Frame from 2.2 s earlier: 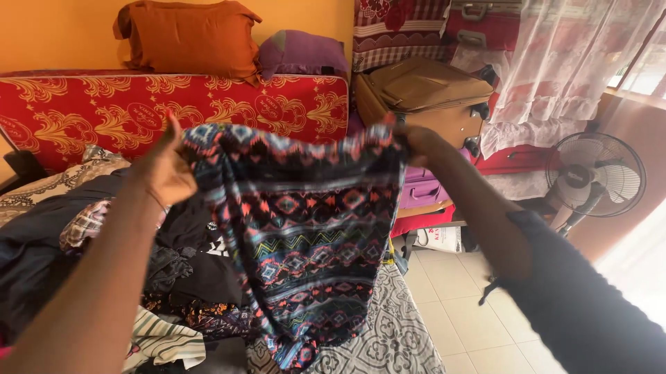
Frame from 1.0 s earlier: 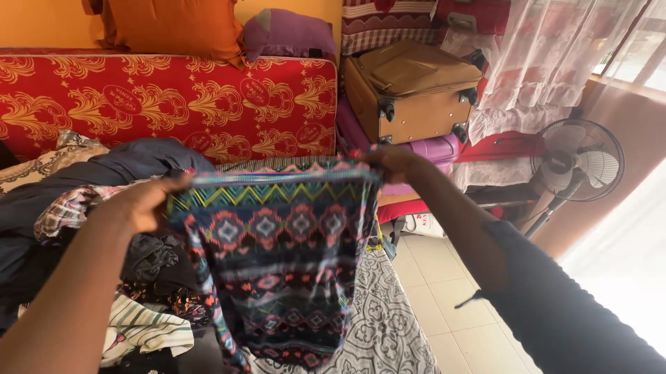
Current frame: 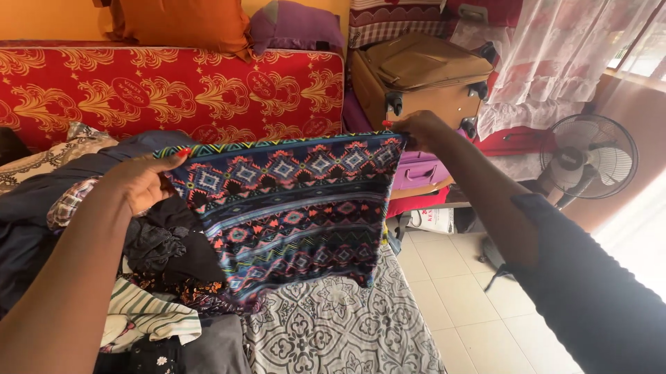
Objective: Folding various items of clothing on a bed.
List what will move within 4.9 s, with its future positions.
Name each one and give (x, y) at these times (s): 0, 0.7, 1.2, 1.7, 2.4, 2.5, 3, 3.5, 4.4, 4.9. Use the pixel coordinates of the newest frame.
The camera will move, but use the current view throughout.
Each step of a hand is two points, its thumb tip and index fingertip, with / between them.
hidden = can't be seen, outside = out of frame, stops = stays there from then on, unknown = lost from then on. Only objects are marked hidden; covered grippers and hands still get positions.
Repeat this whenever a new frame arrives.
multicolored geometric-print garment: (293, 213) (301, 227) (302, 228) (309, 213) (331, 322) (332, 322) (331, 316) (333, 304) (327, 303) (332, 297)
left hand: (178, 154)/(186, 155) (199, 167)/(185, 174) (206, 167)/(202, 164) (199, 176)/(201, 171) (245, 354)/(248, 345) outside/(253, 367) (254, 361)/(257, 354) (259, 299)/(255, 294) (331, 299)/(322, 282) (305, 292)/(291, 275)
right hand: (391, 124)/(390, 124) (389, 162)/(391, 152) (390, 160)/(389, 160) (391, 161)/(391, 157) (434, 314)/(430, 309) (442, 327)/(436, 328) (429, 318)/(427, 324) (400, 264)/(397, 265) (334, 297)/(332, 275) (366, 271)/(371, 253)

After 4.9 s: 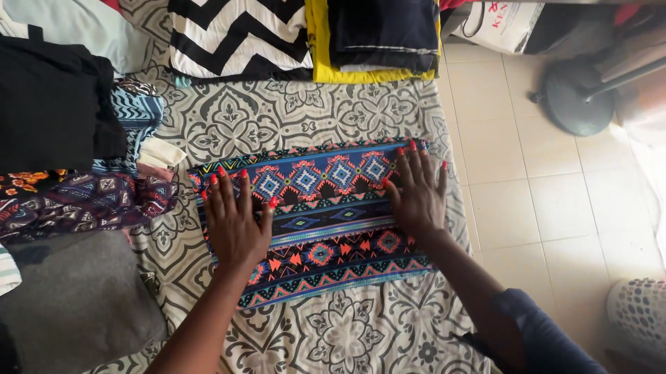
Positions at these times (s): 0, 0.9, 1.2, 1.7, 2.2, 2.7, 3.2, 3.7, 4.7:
multicolored geometric-print garment: (321, 221) (318, 225) (315, 211) (322, 132) (308, 127) (308, 159) (285, 98) outside (276, 56)
left hand: (273, 204)/(247, 173) (321, 170)/(312, 155) (304, 145)/(295, 141) (240, 83)/(246, 73) (200, 91)/(180, 88) (189, 153)/(180, 97) (194, 77)/(203, 78) outside (194, 116)/(178, 120)
right hand: (386, 183)/(400, 151) (360, 269)/(359, 278) (352, 248)/(354, 247) (440, 154)/(451, 125) (415, 149)/(435, 103) (425, 128)/(413, 114) (377, 40)/(377, 40) outside (335, 102)/(313, 87)

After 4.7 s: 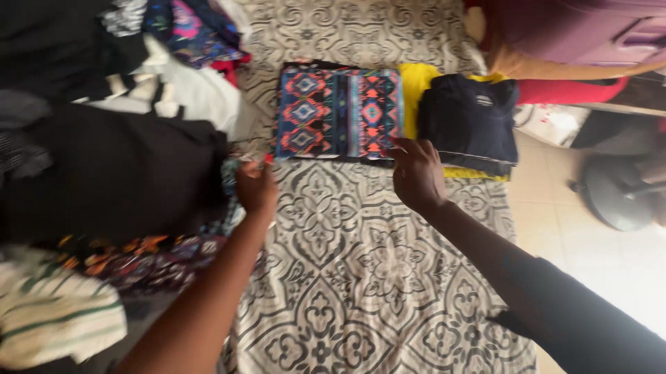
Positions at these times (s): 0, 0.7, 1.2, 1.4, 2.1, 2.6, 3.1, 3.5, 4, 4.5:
long black skirt: (120, 171) (120, 171) (120, 171) (120, 171) (89, 185) outside hidden hidden (503, 290) outside
left hand: (268, 163)/(254, 165) (108, 299)/(108, 282) outside/(56, 360) outside/(28, 349) outside outside/(18, 241) outside/(298, 243) unknown
right hand: (402, 168)/(385, 154) (242, 247)/(214, 250) (196, 282)/(182, 279) (168, 245)/(168, 242) (144, 196)/(156, 190) outside unknown

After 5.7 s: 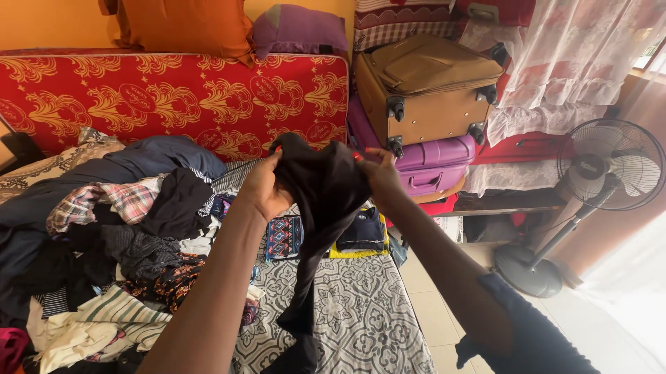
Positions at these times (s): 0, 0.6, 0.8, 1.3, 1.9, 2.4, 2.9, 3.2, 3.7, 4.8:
long black skirt: (318, 208) (318, 184) (316, 170) (333, 179) (320, 167) (315, 189) (317, 198) (319, 201) (324, 209) (328, 192)
left hand: (281, 150)/(301, 152) (265, 105)/(285, 111) (227, 88)/(238, 91) (225, 42)/(232, 40) (203, 21)/(214, 16) (243, 82)/(234, 65) (231, 83)/(237, 80) (243, 68)/(249, 82) (338, 96)/(343, 96) (234, 85)/(205, 34)
right hand: (358, 160)/(362, 152) (378, 120)/(359, 123) (418, 94)/(406, 99) (440, 17)/(433, 36) (446, 4)/(436, 3) (428, 35)/(418, 49) (421, 45)/(416, 66) (408, 55)/(406, 66) (342, 65)/(341, 59) (408, 78)/(399, 83)

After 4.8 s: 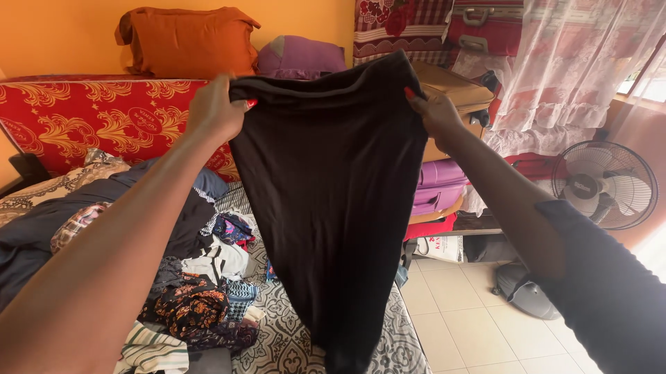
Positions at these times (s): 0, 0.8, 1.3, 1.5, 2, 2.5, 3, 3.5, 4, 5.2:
long black skirt: (333, 203) (320, 204) (321, 236) (321, 232) (330, 229) (332, 203) (300, 205) (292, 225) (282, 242) outside
left hand: (245, 102)/(220, 55) (251, 92)/(226, 81) (235, 139)/(252, 120) (235, 127)/(237, 112) (310, 130)/(297, 150) (321, 94)/(298, 107) (278, 98)/(271, 110) (219, 149)/(210, 144) (167, 184)/(162, 195) (111, 298)/(85, 338)
right hand: (408, 95)/(400, 99) (403, 83)/(411, 104) (401, 126)/(397, 137) (400, 109)/(390, 121) (369, 103)/(356, 112) (350, 132)/(353, 99) (345, 168)/(336, 169) (358, 211)/(355, 195) (374, 167)/(360, 156) (394, 314)/(355, 332)

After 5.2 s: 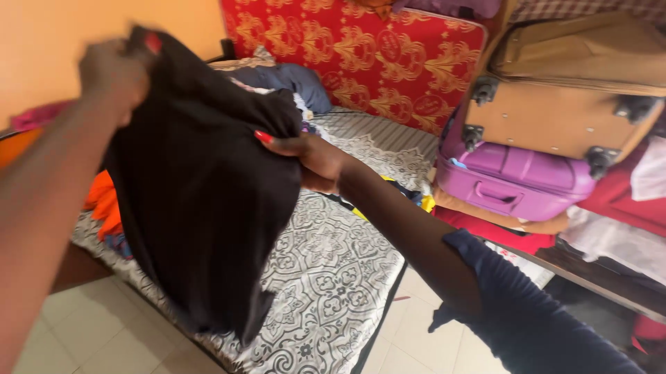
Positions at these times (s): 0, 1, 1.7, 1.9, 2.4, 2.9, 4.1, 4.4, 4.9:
long black skirt: (203, 192) (310, 243) (320, 248) (321, 257) (321, 257) (327, 244) (287, 271) (286, 276) (294, 271)
left hand: (153, 41)/(141, 60) (317, 143)/(313, 144) (338, 179)/(321, 171) (323, 198)/(319, 194) (263, 284)/(259, 274) (229, 295)/(225, 289) (135, 312)/(130, 316) (114, 328)/(108, 327) outside/(192, 362)
right hand: (270, 141)/(250, 144) (383, 190)/(379, 187) (384, 188)/(396, 175) (369, 198)/(374, 184) (338, 282)/(339, 279) (288, 317)/(289, 325) (257, 355)/(255, 361) outside outside

